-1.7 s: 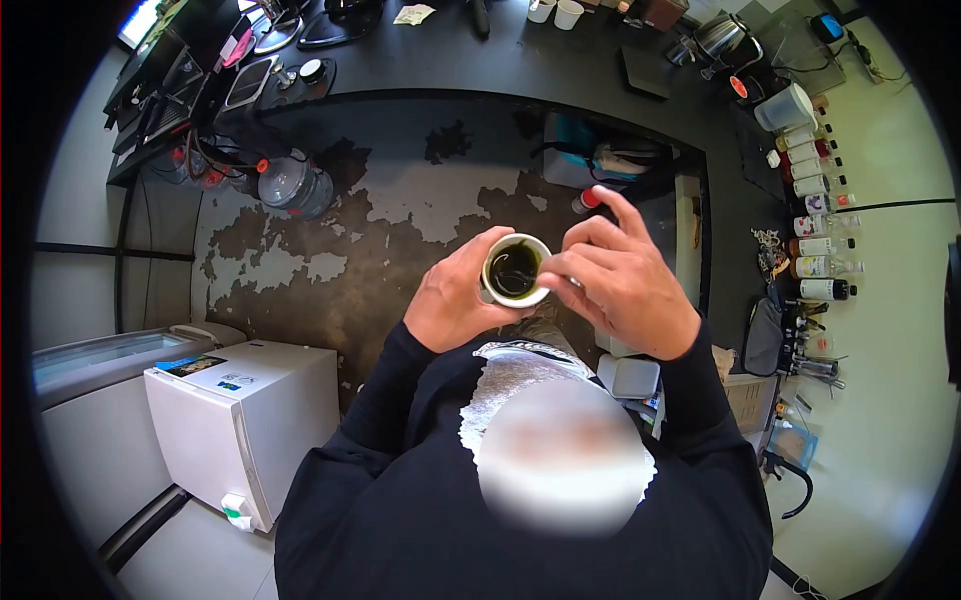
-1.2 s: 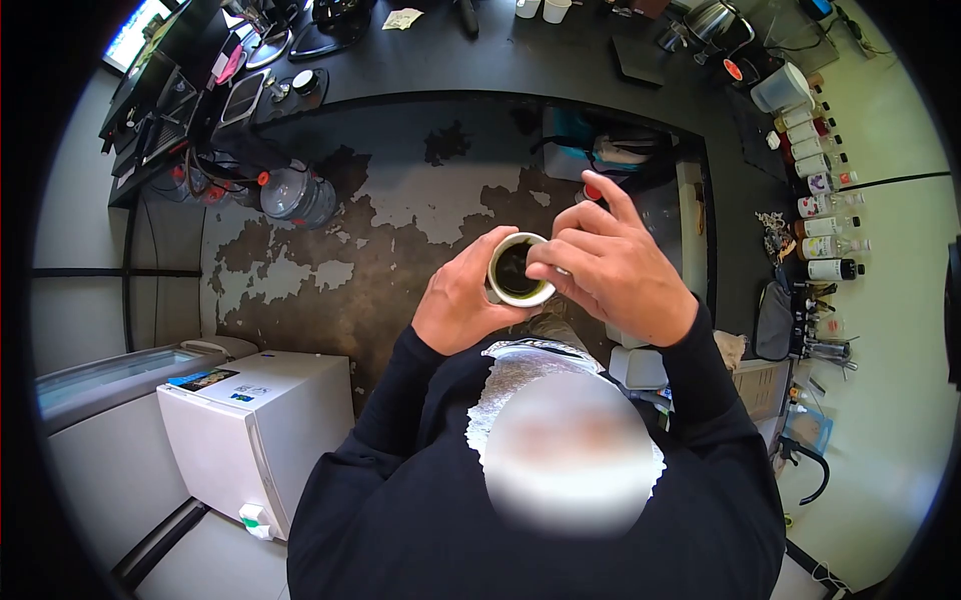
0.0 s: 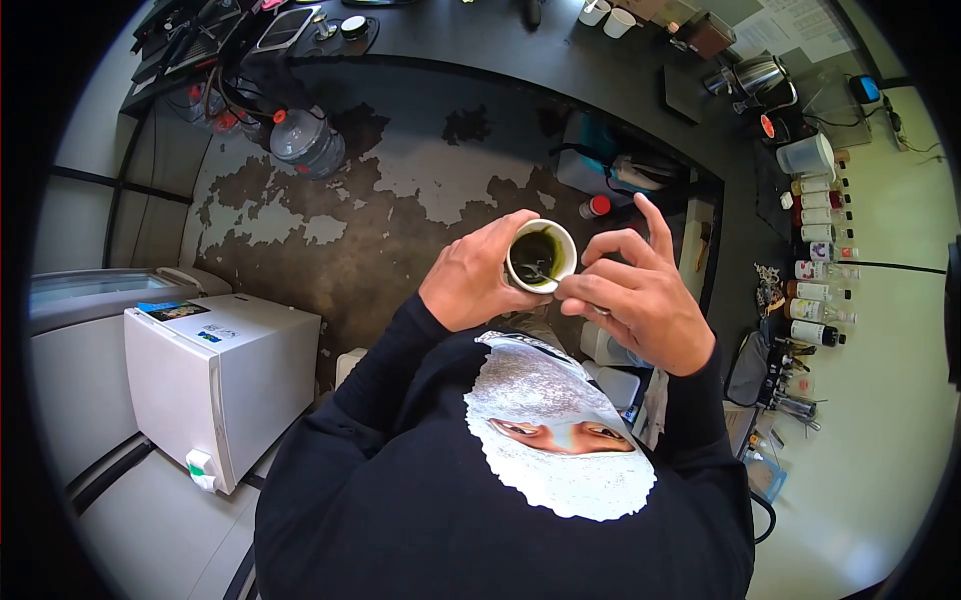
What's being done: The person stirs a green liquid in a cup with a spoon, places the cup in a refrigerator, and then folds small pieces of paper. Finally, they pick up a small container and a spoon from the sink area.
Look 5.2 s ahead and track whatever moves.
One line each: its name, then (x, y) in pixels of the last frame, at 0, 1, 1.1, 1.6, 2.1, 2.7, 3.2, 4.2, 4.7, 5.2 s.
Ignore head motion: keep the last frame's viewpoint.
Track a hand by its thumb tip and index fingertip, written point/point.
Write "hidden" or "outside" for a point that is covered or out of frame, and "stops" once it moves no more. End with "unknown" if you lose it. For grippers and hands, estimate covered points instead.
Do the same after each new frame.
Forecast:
white mug: (539, 256) (541, 263) (541, 261) (542, 264) (543, 262) (544, 270) (548, 274) (541, 256) (530, 236) (545, 238)
long metal spoon: (559, 285) (569, 284) (565, 288) (565, 298) (571, 304) (577, 307) (575, 300) (581, 265) (575, 285) (628, 262)
left hand: (540, 293)/(536, 217) (545, 298)/(540, 222) (546, 297)/(542, 220) (544, 299)/(541, 223) (547, 299)/(546, 221) (545, 305)/(545, 228) (547, 309)/(547, 230) (539, 294)/(541, 215) (535, 274)/(528, 195) (550, 277)/(545, 194)
right hand: (564, 306)/(565, 285) (566, 320)/(573, 300) (562, 320)/(568, 300) (563, 327)/(573, 309) (571, 341)/(580, 320) (576, 340)/(583, 322) (574, 337)/(579, 320) (578, 285)/(586, 269) (586, 339)/(589, 308) (674, 291)/(659, 279)

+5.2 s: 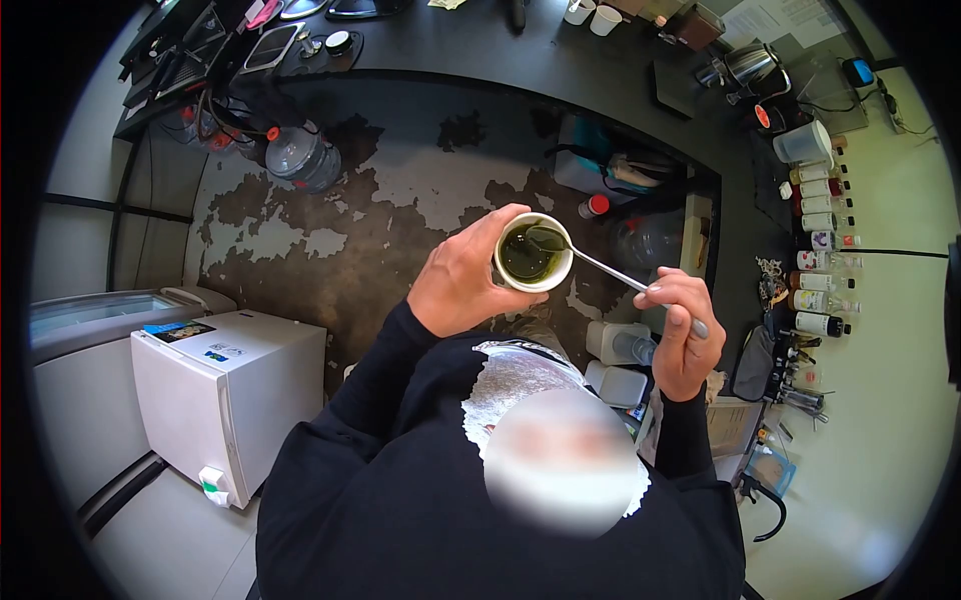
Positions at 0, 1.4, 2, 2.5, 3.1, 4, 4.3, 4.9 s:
white mug: (533, 252) (536, 284) stops
long metal spoon: (616, 274) (564, 290) (572, 288) (568, 296) (564, 286) (566, 298) (565, 305) (560, 309)
left hand: (541, 291)/(530, 208) (541, 322)/(540, 241) (544, 320)/(533, 233) (538, 336)/(533, 241) stops
right hand: (664, 302)/(648, 291) (561, 287)/(562, 279) (570, 290)/(577, 283) (558, 306)/(573, 299) (565, 292)/(578, 286) (561, 311)/(575, 302) stops

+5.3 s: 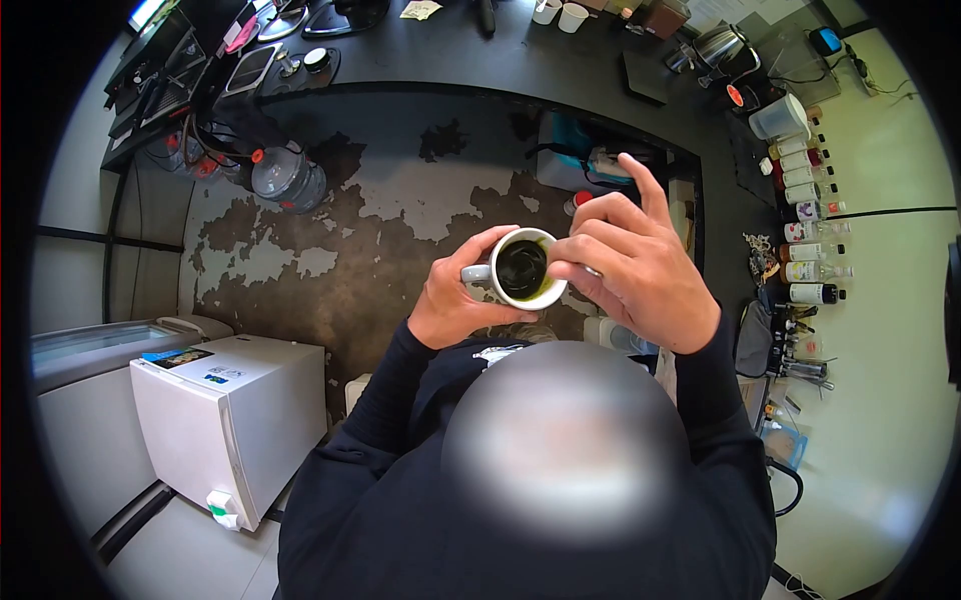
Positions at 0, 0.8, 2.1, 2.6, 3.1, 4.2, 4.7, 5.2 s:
white mug: (526, 268) (527, 276) (528, 280) (514, 263) (525, 250) (580, 202) (590, 172) (345, 166)
long metal spoon: (554, 261) (563, 285) (560, 275) (574, 304) (595, 302) (656, 248) (670, 197) (428, 139)
left hand: (529, 321)/(518, 229) (531, 326)/(517, 235) (531, 328)/(519, 238) (524, 319)/(498, 223) (534, 303)/(511, 211) (597, 250)/(565, 175) (615, 217)/(571, 147) (390, 189)/(325, 150)
right hand: (553, 273)/(564, 259) (558, 302)/(570, 288) (560, 282)/(567, 268) (596, 363)/(592, 322) (618, 372)/(615, 329) (670, 298)/(679, 272) (689, 235)/(699, 211) (476, 163)/(450, 131)

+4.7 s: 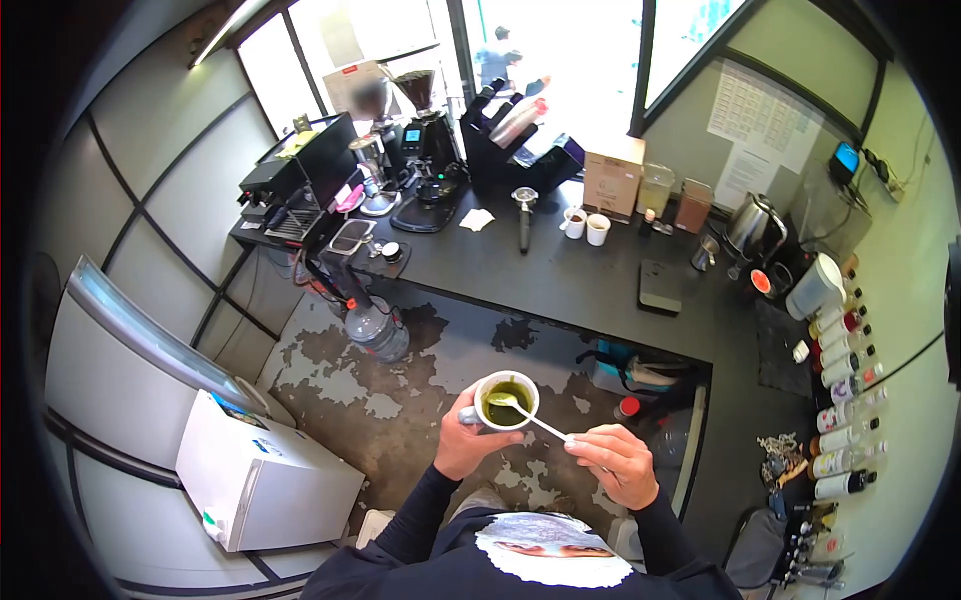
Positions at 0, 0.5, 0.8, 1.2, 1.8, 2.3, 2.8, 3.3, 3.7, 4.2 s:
white mug: (506, 402) (355, 363) (290, 349) (264, 337) (226, 320) (188, 351) (165, 390) (154, 421) (177, 445) (245, 475)
long metal spoon: (551, 429) (383, 367) (305, 339) (276, 315) (237, 294) (196, 327) (167, 367) (148, 395) (165, 431) (220, 477)
left hand: (519, 439)/(497, 381) (374, 386)/(348, 348) (305, 365)/(281, 341) (277, 345)/(254, 339) (238, 314)/(218, 325) (196, 345)/(182, 357) (170, 381)/(162, 399) (158, 406)/(154, 433) (175, 429)/(181, 457) (236, 460)/(255, 484)
right hand: (577, 461)/(572, 442) (409, 387)/(390, 366) (328, 350)/(311, 335) (296, 310)/(283, 305) (251, 280)/(241, 281) (206, 312)/(199, 315) (167, 350)/(169, 356) (149, 382)/(145, 387) (160, 420)/(159, 424) (205, 471)/(206, 475)

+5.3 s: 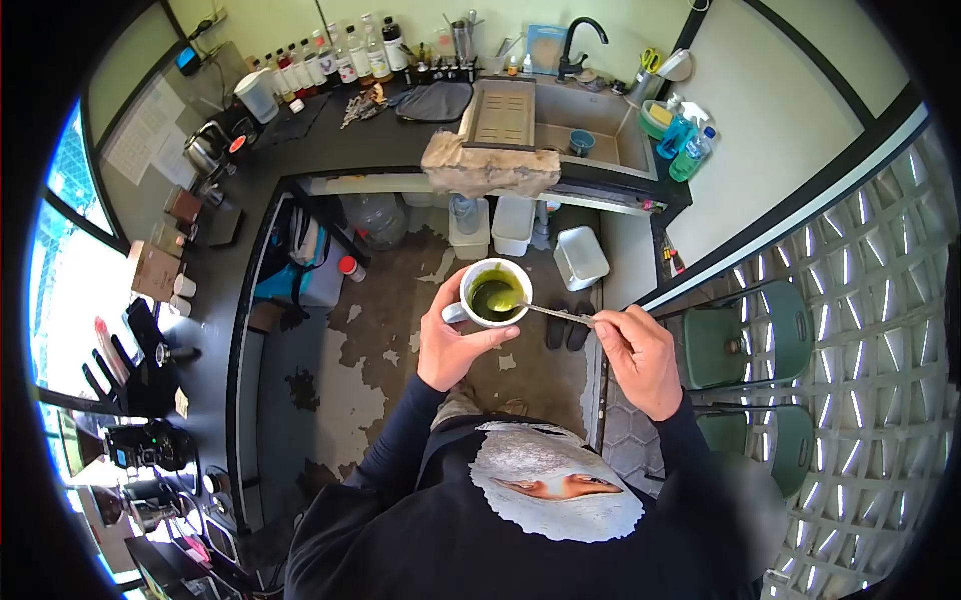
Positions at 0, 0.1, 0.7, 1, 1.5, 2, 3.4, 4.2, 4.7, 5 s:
white mug: (494, 292) (512, 271) (539, 143) (526, 84) (527, 80) (558, 65) (330, 429) outside outside hidden
long metal spoon: (563, 315) (581, 293) (586, 193) (569, 140) (554, 120) (591, 93) hidden hidden hidden hidden
left hand: (512, 330)/(477, 266) (524, 313)/(490, 253) (544, 205)/(517, 162) (534, 141)/(518, 114) (530, 131)/(512, 103) (560, 105)/(534, 87) (417, 385)/(323, 421) outside outside outside
right hand: (601, 327)/(598, 313) (611, 309)/(610, 298) (610, 208)/(610, 199) (592, 151)/(591, 145) (577, 125)/(575, 129) (610, 98)/(607, 107) (401, 233)/(401, 229) (261, 547)/(259, 545) outside outside

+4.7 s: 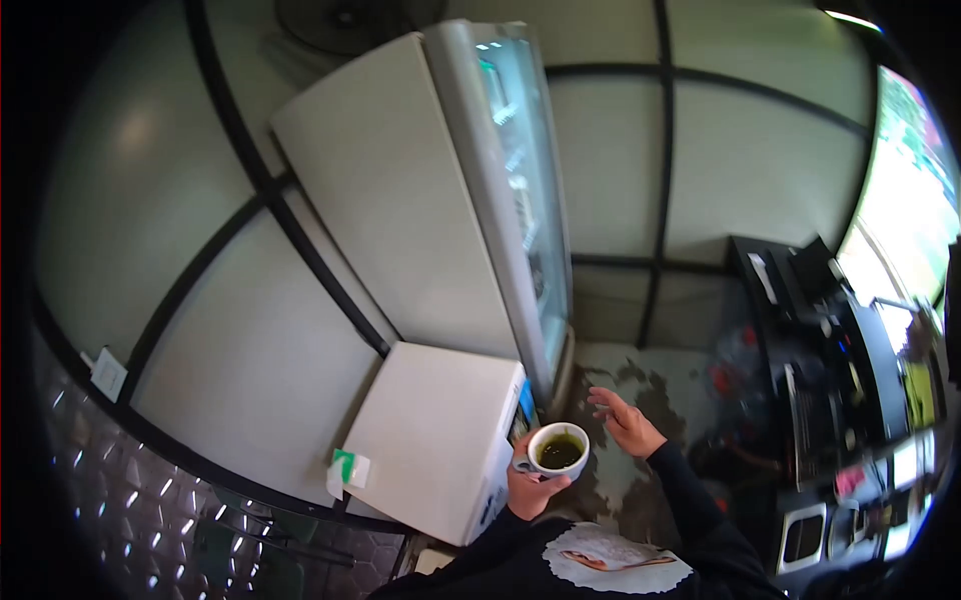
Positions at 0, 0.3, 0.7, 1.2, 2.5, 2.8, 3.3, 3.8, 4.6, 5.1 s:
white mug: (557, 451) (548, 316) (581, 264) (551, 194) (517, 135) (497, 141) (491, 146) (550, 110) hidden hidden
glass refrigerator door: (526, 217) (525, 173) (524, 162) (521, 144) (629, 128) (632, 128) (630, 129) (599, 139) (548, 197) (537, 214)
left hand: (571, 480)/(541, 428) (560, 372)/(513, 332) (578, 314)/(515, 319) (550, 252)/(480, 257) (523, 139)/(490, 143) (504, 143)/(473, 149) (505, 155)/(471, 165) (543, 169)/(564, 187) unknown
right hand: (606, 416)/(594, 388) (518, 284)/(529, 251) (506, 253)/(513, 248) (541, 258)/(541, 250) (682, 233)/(681, 218) (678, 239)/(679, 223) (664, 256)/(671, 230) (649, 262)/(647, 233) unknown

